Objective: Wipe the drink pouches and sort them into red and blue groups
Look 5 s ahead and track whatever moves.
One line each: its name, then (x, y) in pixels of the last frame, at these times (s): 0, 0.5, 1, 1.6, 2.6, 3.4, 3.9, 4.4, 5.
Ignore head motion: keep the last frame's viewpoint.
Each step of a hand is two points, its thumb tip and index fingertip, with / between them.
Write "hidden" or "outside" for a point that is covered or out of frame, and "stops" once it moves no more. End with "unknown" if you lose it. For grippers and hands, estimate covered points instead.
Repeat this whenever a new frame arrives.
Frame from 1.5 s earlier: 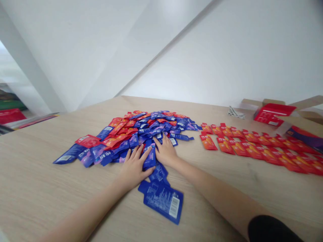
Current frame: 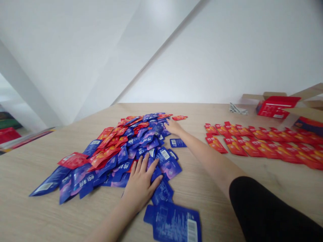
row of overlapping red pouches: (230, 130) (230, 130) (230, 130) (230, 130) (224, 128) (217, 122) stops
row of overlapping red pouches: hidden hidden hidden hidden (289, 133) (289, 133) (282, 132) (274, 131) (262, 125)
left hand: (159, 174)/(158, 159) (159, 178)/(159, 161) (160, 181)/(160, 164) (161, 185)/(160, 167) (222, 131)/(219, 125) (214, 128)/(211, 123) (268, 136)/(264, 127) (264, 138)/(260, 131) (257, 130)/(255, 124)
right hand: (168, 125)/(170, 122) (170, 125)/(173, 120) (171, 124)/(174, 119) (170, 125)/(172, 122) (228, 127)/(229, 122) (218, 123)/(219, 119) unknown

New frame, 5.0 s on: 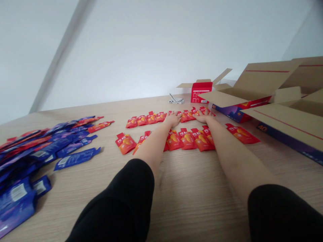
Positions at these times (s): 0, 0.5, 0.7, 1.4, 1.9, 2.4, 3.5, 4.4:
red drink pouch: (126, 143) (126, 143) (126, 143) (125, 142) (128, 139) stops
row of overlapping red pouches: (191, 139) (191, 139) (191, 139) (191, 139) (191, 139) (191, 139) (204, 140) (199, 133)
left hand: (183, 122)/(183, 116) (188, 121)/(187, 114) (167, 122)/(161, 112) (139, 146)/(139, 136) (149, 143)/(152, 134) (154, 142)/(156, 132) (202, 146)/(195, 134) (196, 139)/(189, 129)

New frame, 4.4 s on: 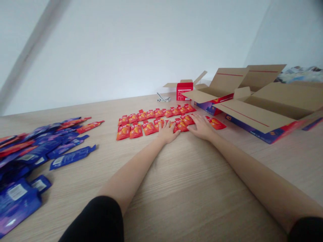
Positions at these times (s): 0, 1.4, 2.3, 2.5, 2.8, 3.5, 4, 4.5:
red drink pouch: hidden outside outside outside (106, 210) (161, 194) (150, 211) (163, 206)
red drink pouch: hidden hidden hidden hidden (94, 207) (132, 233) (133, 232) hidden
left hand: (181, 130)/(175, 123) outside outside outside (76, 235)/(99, 210) outside/(117, 231) outside/(129, 223) unknown
right hand: (189, 126)/(192, 116) (119, 149)/(121, 148) (129, 167)/(128, 165) (141, 169)/(141, 167) (145, 200)/(145, 187) (159, 203)/(165, 170) (150, 215)/(157, 191) (160, 212)/(166, 199)

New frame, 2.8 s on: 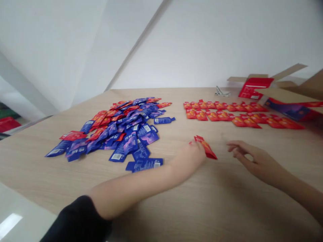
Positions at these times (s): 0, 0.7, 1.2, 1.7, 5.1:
red drink pouch: (206, 147) (231, 159) (223, 165) (233, 167) hidden
red drink pouch: (198, 144) (215, 168) (215, 168) hidden hidden
left hand: (193, 151)/(196, 148) (216, 173)/(200, 164) (223, 173)/(209, 164) unknown
right hand: (232, 153)/(225, 148) (231, 163)/(235, 146) (226, 166)/(228, 157) (231, 169)/(234, 165) (112, 121)/(113, 117)

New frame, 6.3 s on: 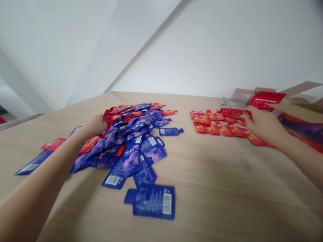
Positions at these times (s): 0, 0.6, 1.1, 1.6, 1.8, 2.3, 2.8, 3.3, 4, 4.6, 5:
red drink pouch: (235, 114) (212, 117) hidden hidden hidden hidden hidden hidden hidden hidden hidden
small bunch of red pouches: hidden (163, 123) (199, 124) (250, 140) (250, 144) (250, 142) (245, 119) (227, 116) hidden hidden hidden
red drink pouch: hidden hidden hidden hidden hidden hidden hidden hidden hidden (117, 156) (127, 150)
red drink pouch: hidden hidden hidden hidden hidden hidden hidden hidden (99, 145) (88, 146) (88, 143)
right hand: (241, 117)/(238, 113) (217, 121)/(211, 116) (215, 119)/(205, 126) (253, 127)/(249, 130) (259, 128)/(255, 133) (260, 133)/(253, 130) (245, 114)/(244, 108) (226, 113)/(224, 109) (215, 114)/(210, 115) (115, 160)/(121, 154) (121, 152)/(117, 150)

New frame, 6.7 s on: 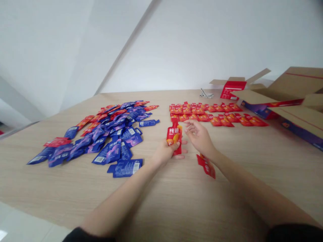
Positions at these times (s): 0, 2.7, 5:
left hand: (182, 145)/(182, 139) (184, 165)/(186, 167) (86, 126)/(83, 124)
right hand: (185, 131)/(183, 125) (203, 107)/(204, 104) unknown

